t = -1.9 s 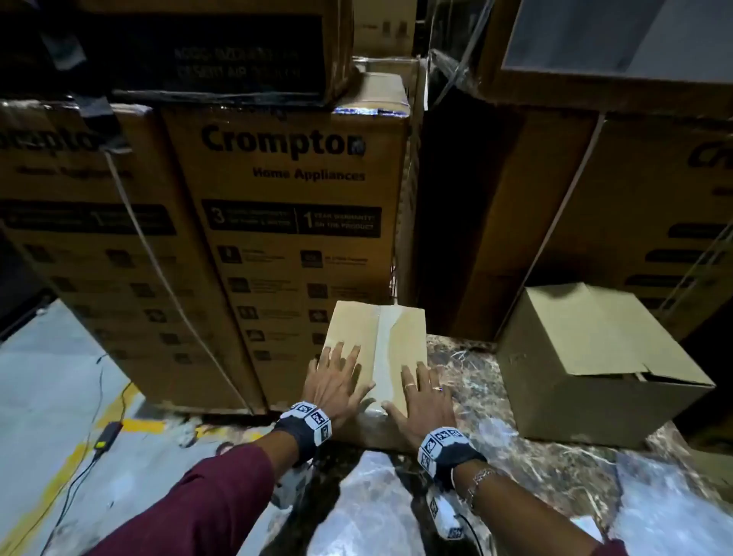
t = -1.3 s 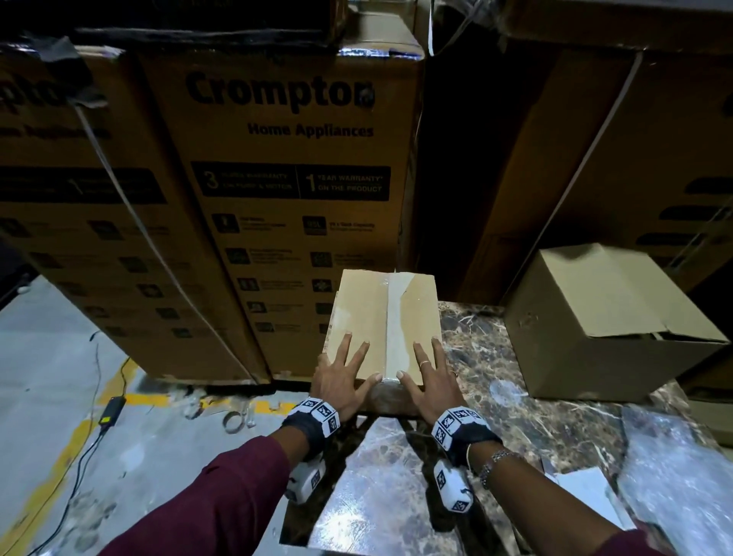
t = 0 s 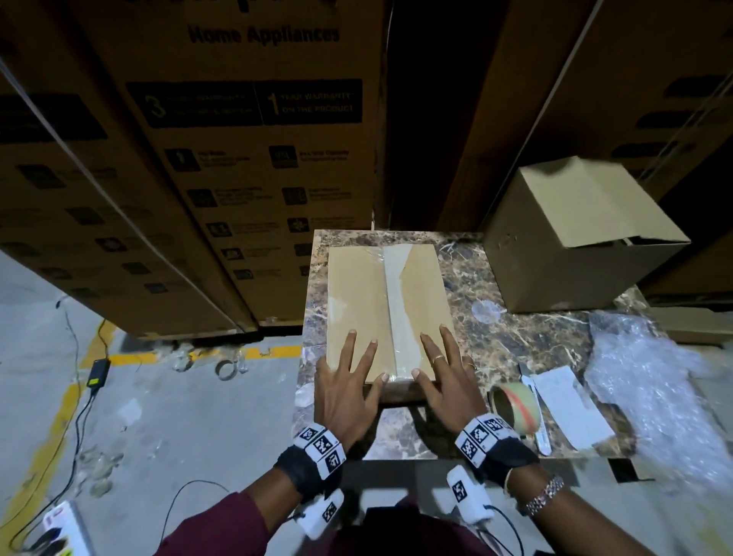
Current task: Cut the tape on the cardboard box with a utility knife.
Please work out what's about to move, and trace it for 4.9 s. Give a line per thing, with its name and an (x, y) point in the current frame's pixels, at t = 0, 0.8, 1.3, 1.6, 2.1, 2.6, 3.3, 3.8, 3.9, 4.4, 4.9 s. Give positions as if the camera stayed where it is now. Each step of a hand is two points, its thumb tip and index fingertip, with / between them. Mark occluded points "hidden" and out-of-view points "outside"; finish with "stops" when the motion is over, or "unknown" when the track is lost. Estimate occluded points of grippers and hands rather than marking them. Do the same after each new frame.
white utility knife: (535, 410) (535, 410) (543, 408) (548, 406) (529, 398) (564, 391) (442, 317) (395, 298) (394, 294) (396, 274) (394, 265)
left hand: (382, 373)/(373, 339) (388, 377)/(376, 344) (511, 396)/(507, 356) (545, 413)/(538, 373) (509, 422)/(504, 375) (466, 410)/(452, 366) (367, 310)/(348, 270) (373, 301)/(363, 271) stops
right hand: (418, 370)/(424, 335) (425, 372)/(430, 337) (535, 396)/(536, 366) (564, 419)/(560, 402) (531, 417)/(539, 401) (568, 406)/(571, 399) (444, 338)/(444, 302) (401, 314)/(393, 286) (398, 309)/(391, 283) (400, 287)/(398, 262) (402, 276)/(396, 253)

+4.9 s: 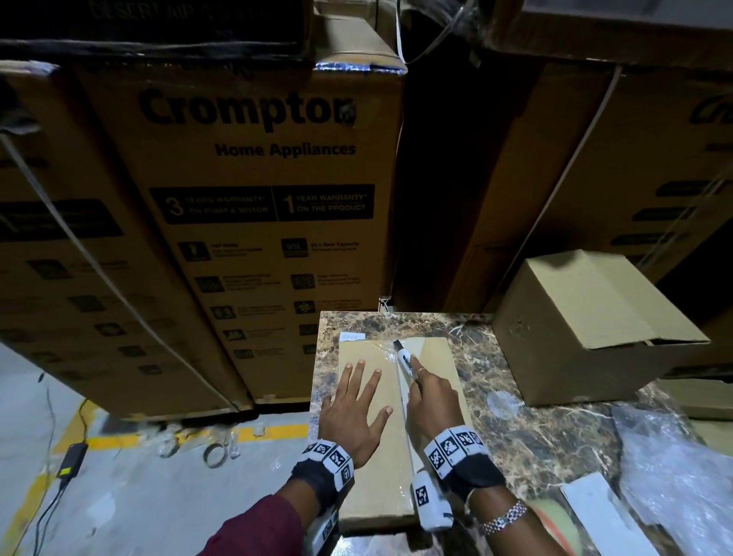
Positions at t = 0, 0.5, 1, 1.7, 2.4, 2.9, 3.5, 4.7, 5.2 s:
white utility knife: (409, 367) (409, 364) (409, 366) (409, 372) (408, 372) (407, 368) (410, 369) (415, 406) (417, 433)
right hand: (419, 382)/(411, 354) (416, 383)/(410, 349) (420, 382)/(411, 355) (418, 385)/(412, 362) (419, 381)/(415, 370) (418, 383)/(411, 356) (417, 380)/(414, 377) (429, 415)/(423, 410) (428, 445)/(417, 423)

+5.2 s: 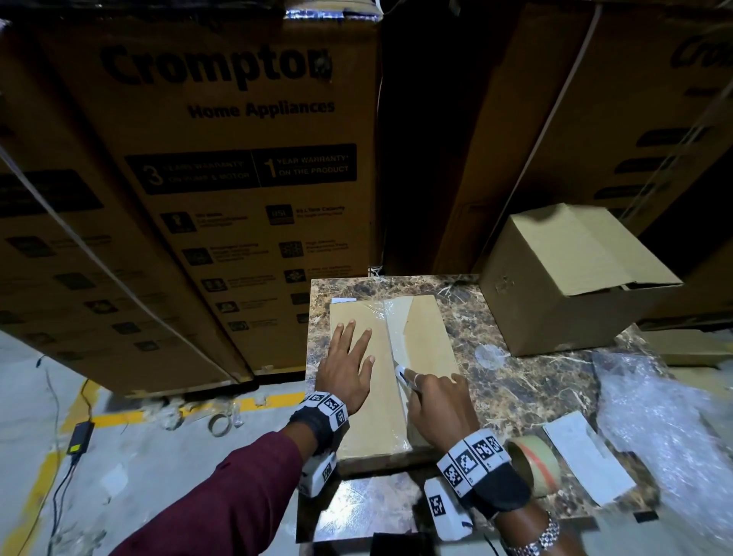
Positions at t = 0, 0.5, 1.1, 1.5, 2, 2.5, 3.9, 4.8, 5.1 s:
white utility knife: (407, 379) (415, 402) (422, 428) (424, 441) (428, 461) (451, 428) (396, 311) (399, 318) (399, 323)
right hand: (417, 389)/(406, 371) (428, 418)/(415, 394) (435, 437)/(426, 422) (433, 456)/(423, 430) (442, 477)/(424, 444) (458, 446)/(451, 426) (405, 319)/(406, 323) (408, 323)/(409, 326) (409, 331)/(411, 334)

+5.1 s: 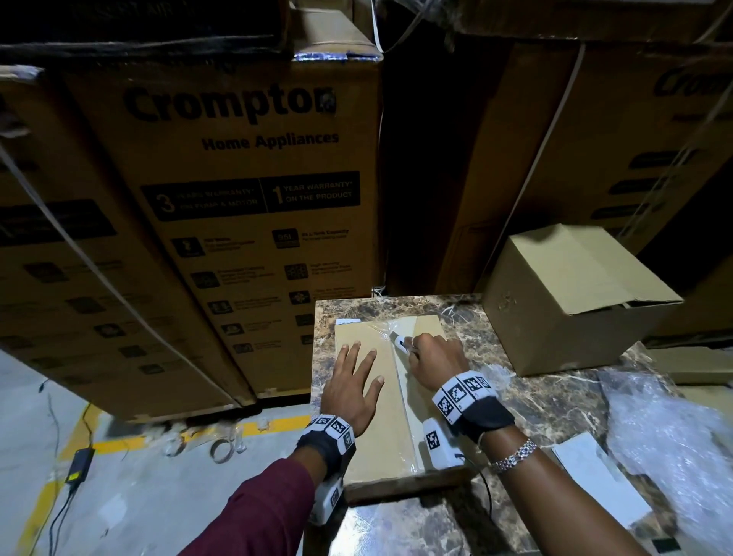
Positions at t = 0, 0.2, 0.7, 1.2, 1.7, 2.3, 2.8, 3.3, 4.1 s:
white utility knife: (404, 344) (404, 346) (401, 352) (406, 374) (409, 406) (424, 454) (436, 495) (488, 542) (481, 535)
left hand: (379, 376)/(373, 348) (379, 376)/(373, 349) (378, 376)/(372, 350) (378, 379)/(373, 351) (379, 380)/(371, 351) (380, 381)/(372, 352) (380, 382)/(373, 352) (389, 422)/(383, 385) (397, 475)/(388, 418)
right hand: (414, 351)/(416, 355) (413, 354)/(413, 357) (407, 363)/(407, 365) (414, 383)/(409, 373) (417, 415)/(417, 409) (430, 469)/(420, 438) (447, 515)/(433, 488) outside outside/(490, 526)

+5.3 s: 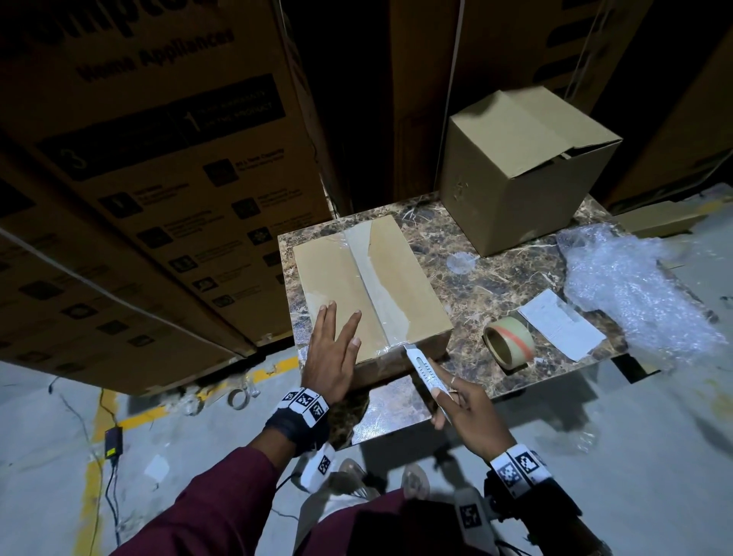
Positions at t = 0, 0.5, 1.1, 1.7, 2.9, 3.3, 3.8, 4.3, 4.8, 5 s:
white utility knife: (431, 379) (429, 380) (419, 383) (412, 392) (419, 395) (409, 398) (405, 398) (406, 400) (410, 399) (412, 402)
right hand: (434, 389)/(429, 358) (434, 393)/(428, 363) (424, 396)/(417, 366) (411, 393)/(408, 361) (416, 399)/(412, 368) (404, 400)/(402, 366) (400, 399)/(398, 366) (402, 401)/(399, 366) stops

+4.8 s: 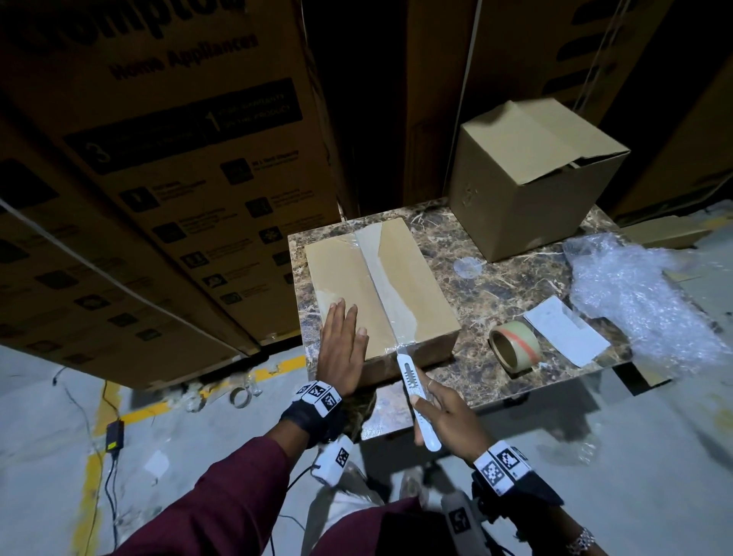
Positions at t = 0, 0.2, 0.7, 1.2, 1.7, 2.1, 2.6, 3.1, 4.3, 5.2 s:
white utility knife: (417, 395) (419, 399) (419, 400) (411, 402) (407, 403) (402, 404) (405, 403) (409, 407) (418, 404) (411, 410)
right hand: (412, 397)/(409, 364) (414, 399)/(412, 364) (413, 400)/(409, 364) (405, 402)/(406, 362) (400, 404)/(406, 362) (393, 404)/(404, 360) (398, 404)/(405, 361) (401, 409)/(405, 365) (414, 404)/(411, 369) (405, 411)/(406, 370)

